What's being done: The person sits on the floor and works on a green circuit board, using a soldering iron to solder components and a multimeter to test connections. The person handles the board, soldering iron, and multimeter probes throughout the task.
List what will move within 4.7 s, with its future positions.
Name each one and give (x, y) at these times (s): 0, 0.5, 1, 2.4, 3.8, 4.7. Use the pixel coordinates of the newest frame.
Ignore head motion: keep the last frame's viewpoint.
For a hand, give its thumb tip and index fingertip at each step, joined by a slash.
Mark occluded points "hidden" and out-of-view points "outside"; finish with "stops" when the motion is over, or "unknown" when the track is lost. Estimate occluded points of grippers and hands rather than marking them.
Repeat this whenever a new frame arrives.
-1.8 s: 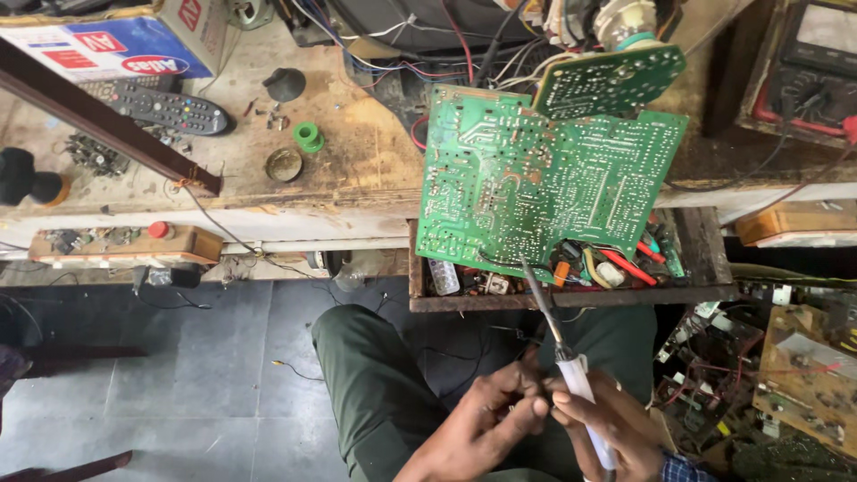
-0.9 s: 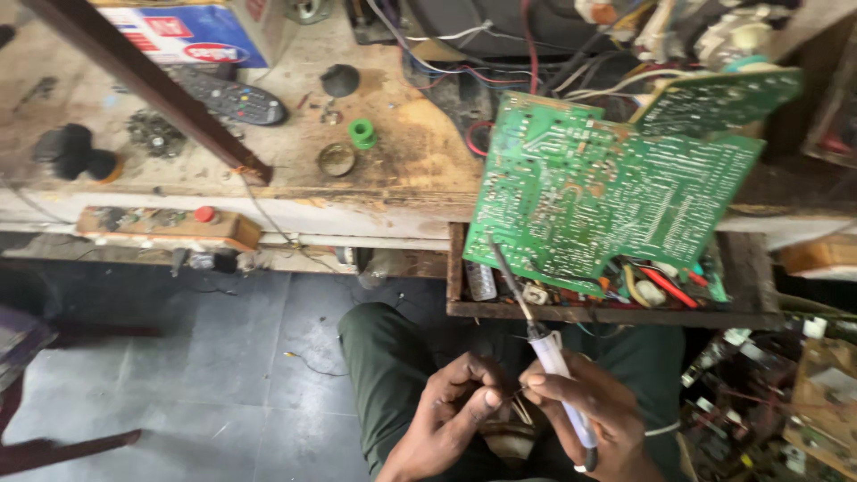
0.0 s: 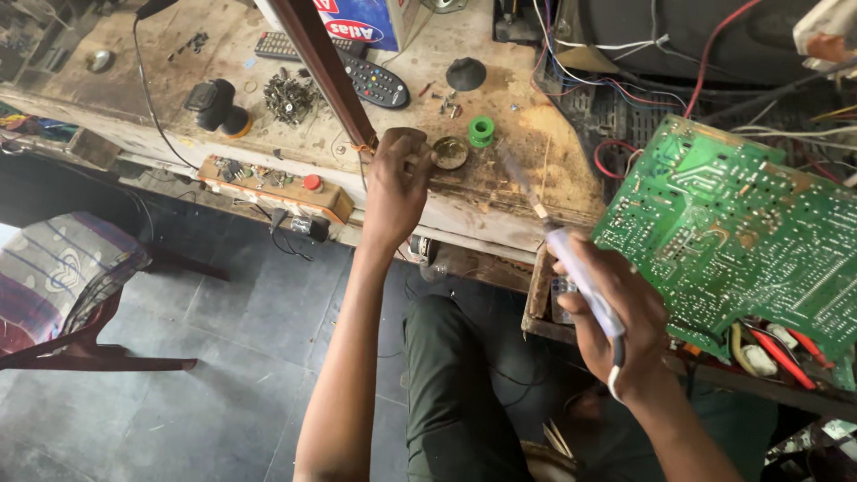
soldering iron with lavender handle: (562, 244) (485, 193) (473, 193) (521, 288) (835, 424) (824, 399)
left hand: (430, 156)/(425, 151) (422, 158)/(420, 148) (423, 161)/(419, 151) (421, 162)/(420, 161) (735, 290)/(740, 277) (737, 283)/(739, 269)
right hand: (562, 281)/(576, 238) (485, 214)/(489, 181) (471, 211)/(474, 181) (514, 322)/(516, 291) (822, 442)/(852, 419) (810, 417)/(841, 394)

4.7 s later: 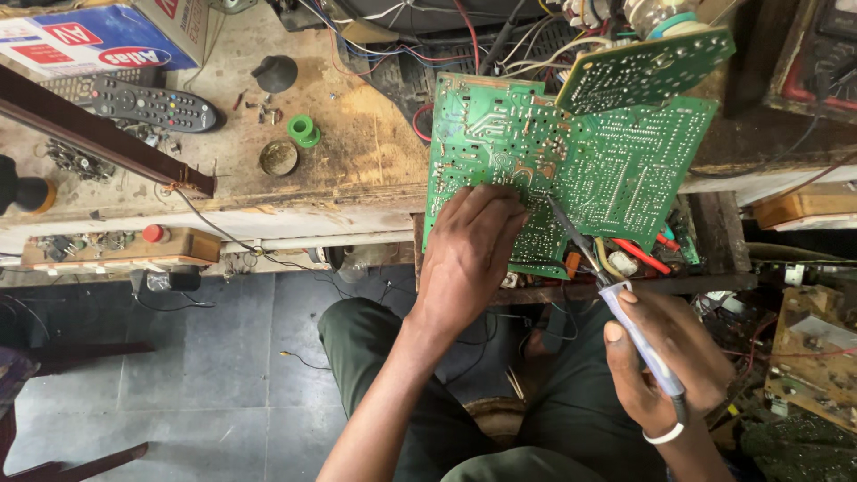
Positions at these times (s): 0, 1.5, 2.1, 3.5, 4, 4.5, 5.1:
soldering iron with lavender handle: (619, 300) (620, 283) (623, 279) (641, 257) (636, 262) (639, 267) (633, 262)
right hand: (613, 319)/(628, 291) (615, 309)/(626, 272) (620, 302)/(635, 264) (638, 266)/(655, 229) (637, 273)/(653, 235) (639, 280)/(662, 239) (628, 277)/(650, 237)

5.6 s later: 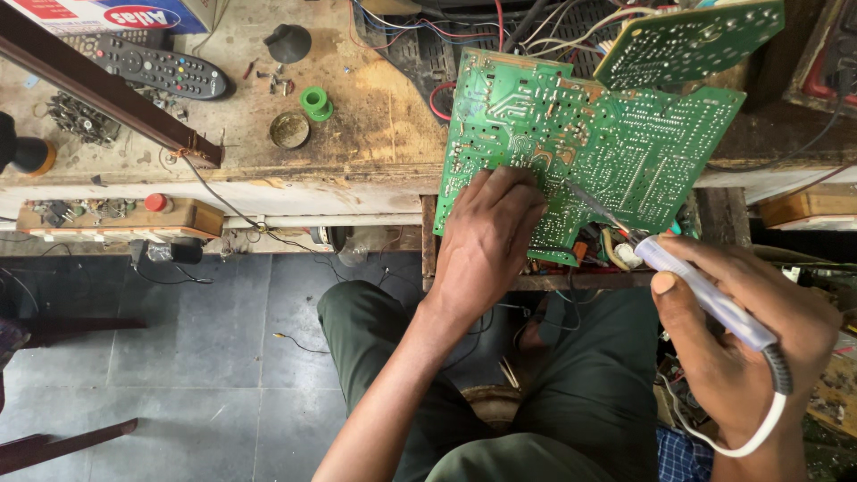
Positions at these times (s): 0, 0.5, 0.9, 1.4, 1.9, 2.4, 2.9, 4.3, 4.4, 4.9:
right hand: (654, 270)/(678, 236) (649, 270)/(671, 232) (645, 266)/(666, 230) (645, 265)/(667, 229) (648, 271)/(673, 232) (643, 265)/(663, 229) (642, 266)/(664, 227) (638, 272)/(658, 234) (639, 269)/(661, 230) (646, 277)/(663, 239)

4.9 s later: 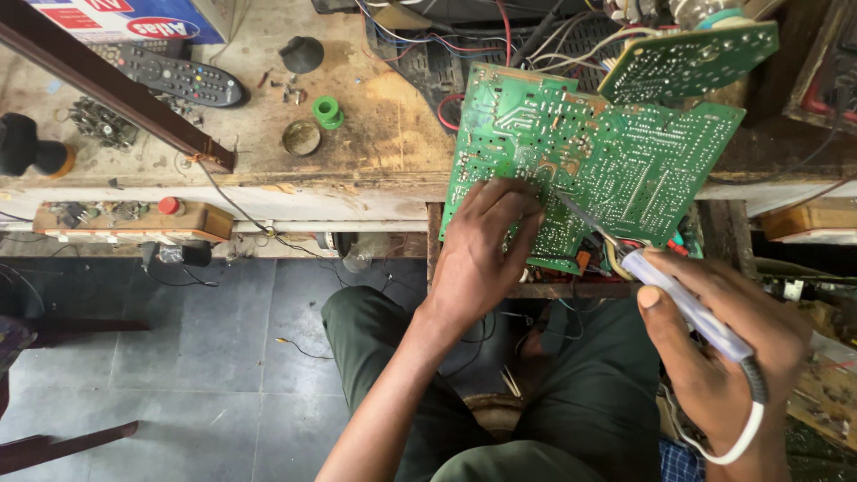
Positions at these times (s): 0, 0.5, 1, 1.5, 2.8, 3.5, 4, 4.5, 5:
soldering iron with lavender handle: (645, 269) (524, 248) (462, 223) (713, 317) (354, 373) (723, 294) (685, 284) (665, 272) (660, 268)
left hand: (535, 220)/(532, 207) (387, 174)/(377, 168) (374, 171)/(365, 163) (510, 254)/(504, 245) (390, 243)/(398, 240) (534, 236)/(542, 220) (553, 200)/(560, 188) (542, 202)/(553, 183) (543, 203)/(552, 187)
right hand: (644, 287)/(661, 251) (520, 270)/(531, 232) (458, 247)/(458, 214) (636, 340)/(681, 304) (353, 413)/(330, 393) (704, 341)/(735, 291) (673, 326)/(698, 271) (672, 294)/(689, 261) (668, 287)/(682, 255)

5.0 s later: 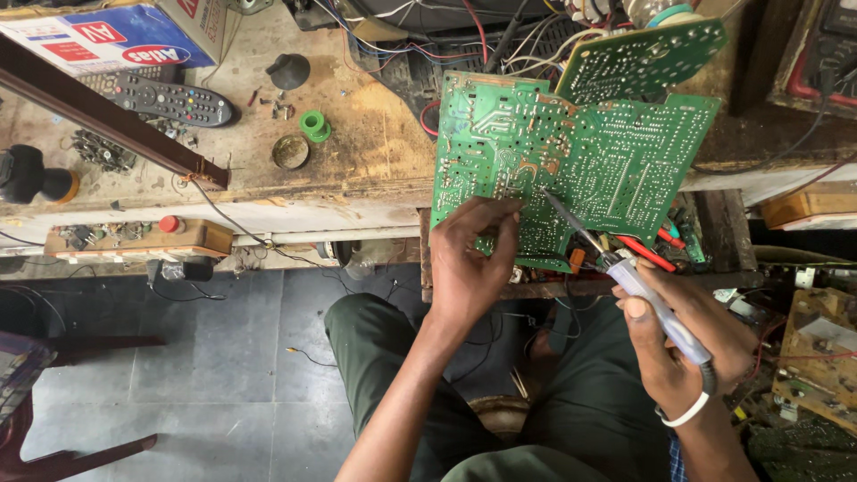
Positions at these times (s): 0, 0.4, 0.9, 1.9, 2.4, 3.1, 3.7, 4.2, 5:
soldering iron with lavender handle: (627, 276) (639, 263) (627, 262) (626, 252) (628, 259) (618, 256) (620, 259) (624, 258) (586, 306)
left hand: (510, 216)/(517, 200) (513, 217)/(520, 202) (513, 221)/(521, 205) (523, 219)/(521, 210) (521, 222)/(521, 214) (520, 217)/(519, 210) (519, 218)/(516, 211) (483, 211)/(485, 209) (414, 124)/(420, 133)
right hand: (635, 294)/(647, 262) (656, 279)/(658, 250) (629, 280)/(642, 247) (631, 264)/(637, 234) (628, 272)/(641, 240) (617, 275)/(622, 241) (619, 276)/(619, 242) (620, 269)/(628, 237) (581, 321)/(592, 300)

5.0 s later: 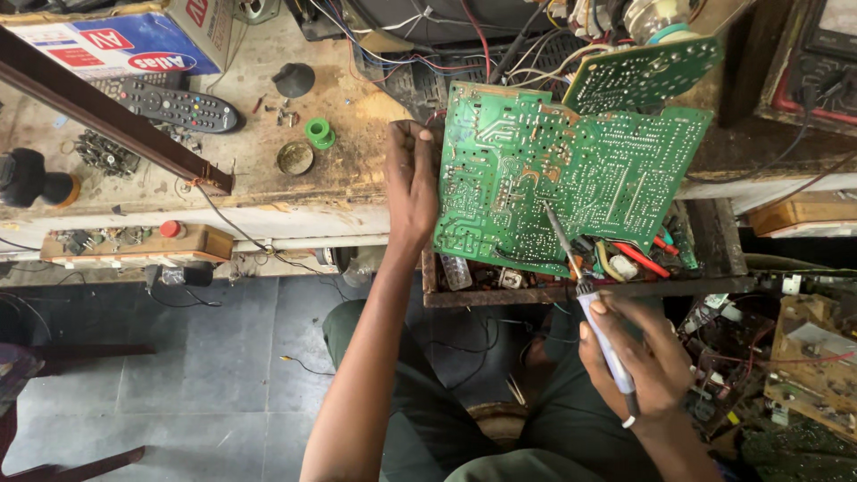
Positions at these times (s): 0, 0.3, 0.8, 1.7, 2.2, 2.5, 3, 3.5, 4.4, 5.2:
soldering iron with lavender handle: (592, 308) (586, 299) (581, 299) (571, 299) (588, 293) (572, 301) (571, 298) (579, 298) (574, 298) (589, 292)
right hand: (587, 323)/(598, 302) (581, 316)/(588, 294) (572, 314)/(576, 298) (558, 310)/(556, 305) (578, 306)/(574, 299) (565, 313)/(557, 311) (564, 310)/(551, 311) (564, 309)/(561, 310) (564, 309)/(561, 306) (578, 313)/(578, 303)

